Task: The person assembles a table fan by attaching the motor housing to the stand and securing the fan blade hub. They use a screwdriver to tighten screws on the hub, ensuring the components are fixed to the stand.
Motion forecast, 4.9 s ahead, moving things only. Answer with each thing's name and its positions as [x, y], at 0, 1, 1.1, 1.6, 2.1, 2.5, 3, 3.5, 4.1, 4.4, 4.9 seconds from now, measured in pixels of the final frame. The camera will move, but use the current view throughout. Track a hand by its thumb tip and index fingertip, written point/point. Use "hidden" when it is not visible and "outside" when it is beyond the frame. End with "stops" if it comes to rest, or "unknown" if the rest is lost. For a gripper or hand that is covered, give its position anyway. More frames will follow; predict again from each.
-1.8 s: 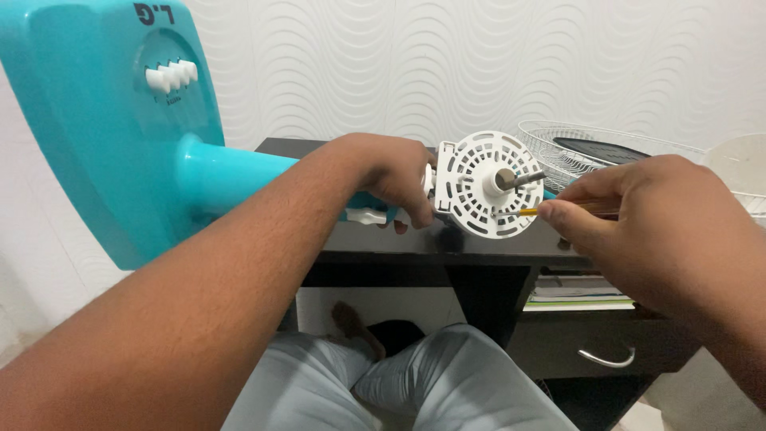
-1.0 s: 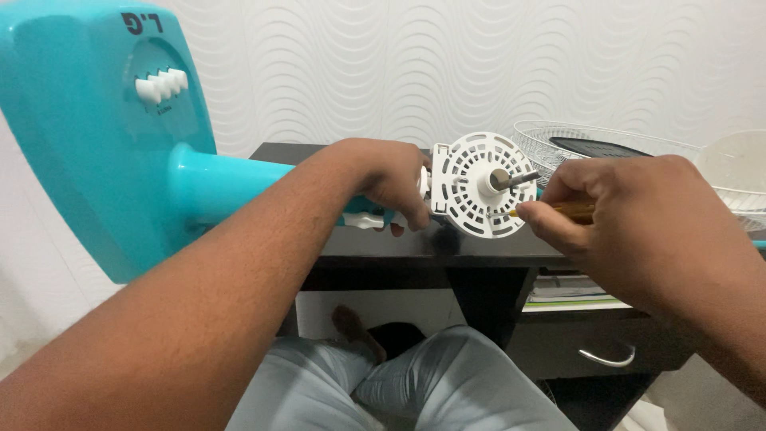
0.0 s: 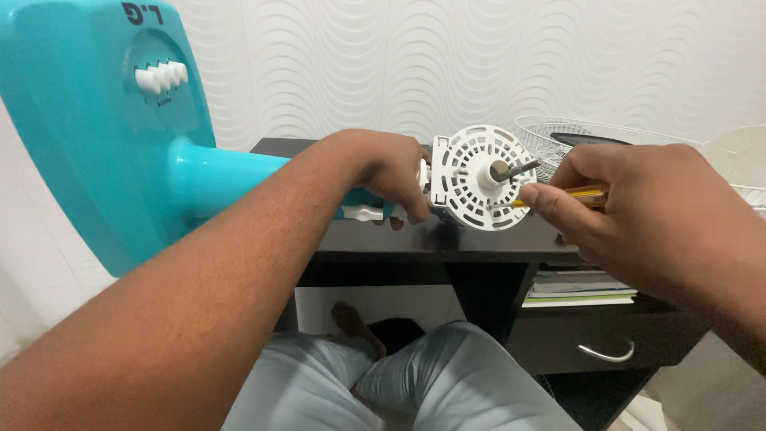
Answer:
yellow screwdriver: [557, 198] [562, 187] [562, 184] [553, 181] [549, 173] [549, 174] [555, 183] [565, 198] [592, 177] [559, 171] [547, 177]
left hand: [408, 223]/[423, 202] [405, 221]/[416, 207] [406, 221]/[417, 208] [407, 222]/[417, 205] [404, 221]/[415, 206] [406, 220]/[415, 205] [405, 220]/[416, 208] [408, 219]/[416, 208] [408, 220]/[413, 209] [413, 225]/[414, 209] [429, 218]/[422, 198]
right hand: [539, 209]/[573, 210] [542, 206]/[554, 192] [545, 204]/[555, 189] [529, 187]/[557, 187] [537, 191]/[539, 170] [538, 189]/[551, 172] [534, 198]/[556, 182] [544, 215]/[559, 198] [535, 210]/[563, 178] [473, 228]/[546, 173] [468, 230]/[541, 166]

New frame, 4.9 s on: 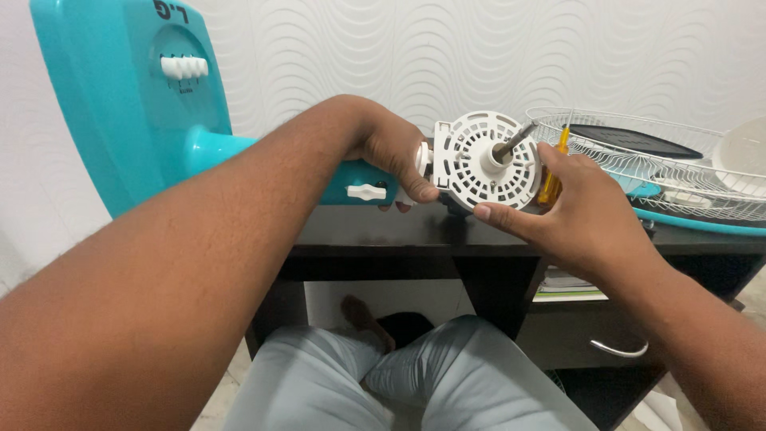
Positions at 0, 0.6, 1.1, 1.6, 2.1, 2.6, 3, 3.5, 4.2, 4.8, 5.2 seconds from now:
yellow screwdriver: [557, 165] [557, 166] [559, 168] [630, 146] [562, 177] [559, 167] [560, 166] [555, 157] [552, 159] [553, 181] [556, 183]
left hand: [436, 206]/[430, 189] [476, 124]/[439, 161] [479, 147]/[434, 181] [472, 149]/[425, 173] [475, 153]/[431, 183] [474, 153]/[435, 161] [474, 154]/[440, 161] [474, 155]/[441, 152] [474, 154]/[437, 167] [476, 158]/[443, 163] [480, 162]/[437, 184]
right hand: [477, 219]/[551, 155] [476, 222]/[554, 159] [480, 224]/[555, 162] [621, 165]/[640, 132] [563, 190]/[561, 181] [558, 173]/[563, 168] [558, 170]/[565, 168] [546, 157]/[568, 151] [547, 169]/[580, 162] [547, 194]/[572, 188] [542, 198]/[573, 180]

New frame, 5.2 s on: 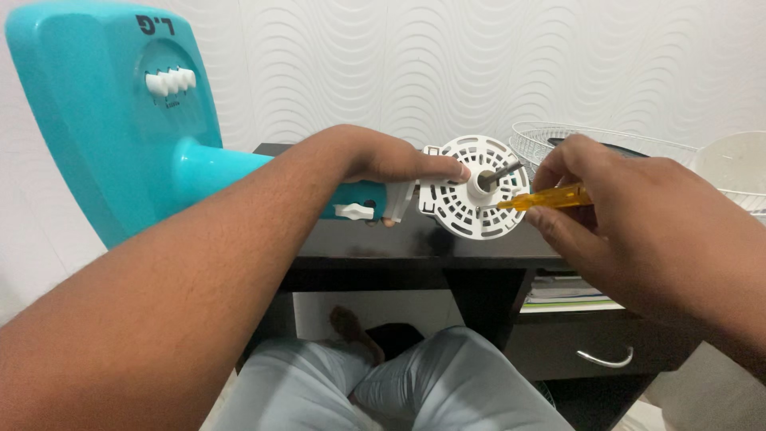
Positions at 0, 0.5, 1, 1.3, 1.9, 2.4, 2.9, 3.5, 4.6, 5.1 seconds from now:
teal table fan stand: [181, 172] [179, 177] [176, 176] [172, 182] [163, 182] [168, 192] [166, 191] [165, 170] [179, 163] [179, 162]
white slotted motor housing cover: [476, 187] [476, 191] [477, 200] [477, 208] [476, 206] [475, 212] [475, 214] [475, 187] [466, 191] [469, 194]
yellow screwdriver: [541, 200] [539, 199] [522, 233] [519, 257] [503, 255] [516, 262] [500, 258] [506, 269] [532, 193] [537, 201]
left hand: [467, 178]/[426, 198] [466, 181]/[431, 177] [468, 193]/[432, 187] [473, 206]/[427, 200] [471, 206]/[422, 205] [471, 214]/[421, 206] [470, 218]/[419, 209] [470, 191]/[417, 198] [461, 153]/[422, 206] [460, 168]/[441, 179]
right hand: [528, 215]/[558, 197] [532, 209]/[567, 209] [535, 250]/[546, 247] [536, 256]/[531, 273] [511, 272]/[533, 281] [537, 254]/[523, 273] [504, 258]/[501, 274] [519, 260]/[494, 278] [515, 193]/[510, 223] [518, 201]/[512, 226]

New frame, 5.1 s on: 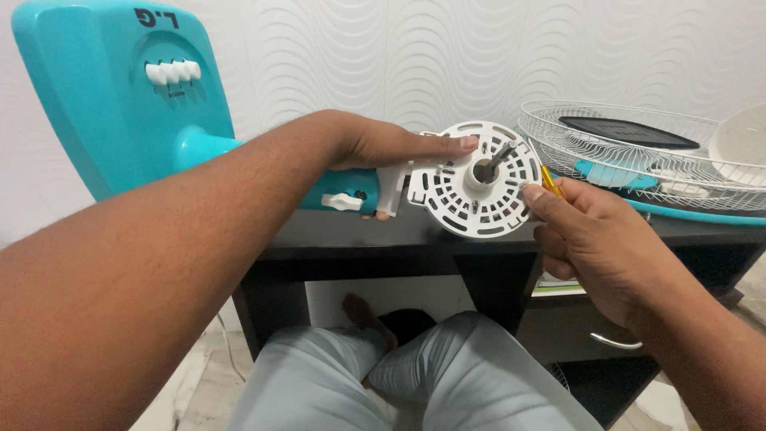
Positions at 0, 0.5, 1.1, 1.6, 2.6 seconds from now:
yellow screwdriver: [551, 183] [554, 197] [554, 200] [556, 197] [547, 168]
left hand: [469, 151]/[450, 163] [475, 145]/[431, 206] [473, 141]/[435, 204] [473, 143]/[438, 196] [476, 143]/[454, 162]
right hand: [531, 184]/[525, 210] [528, 197]/[519, 223] [531, 200]/[521, 226] [532, 202]/[528, 234] [535, 166]/[527, 208]

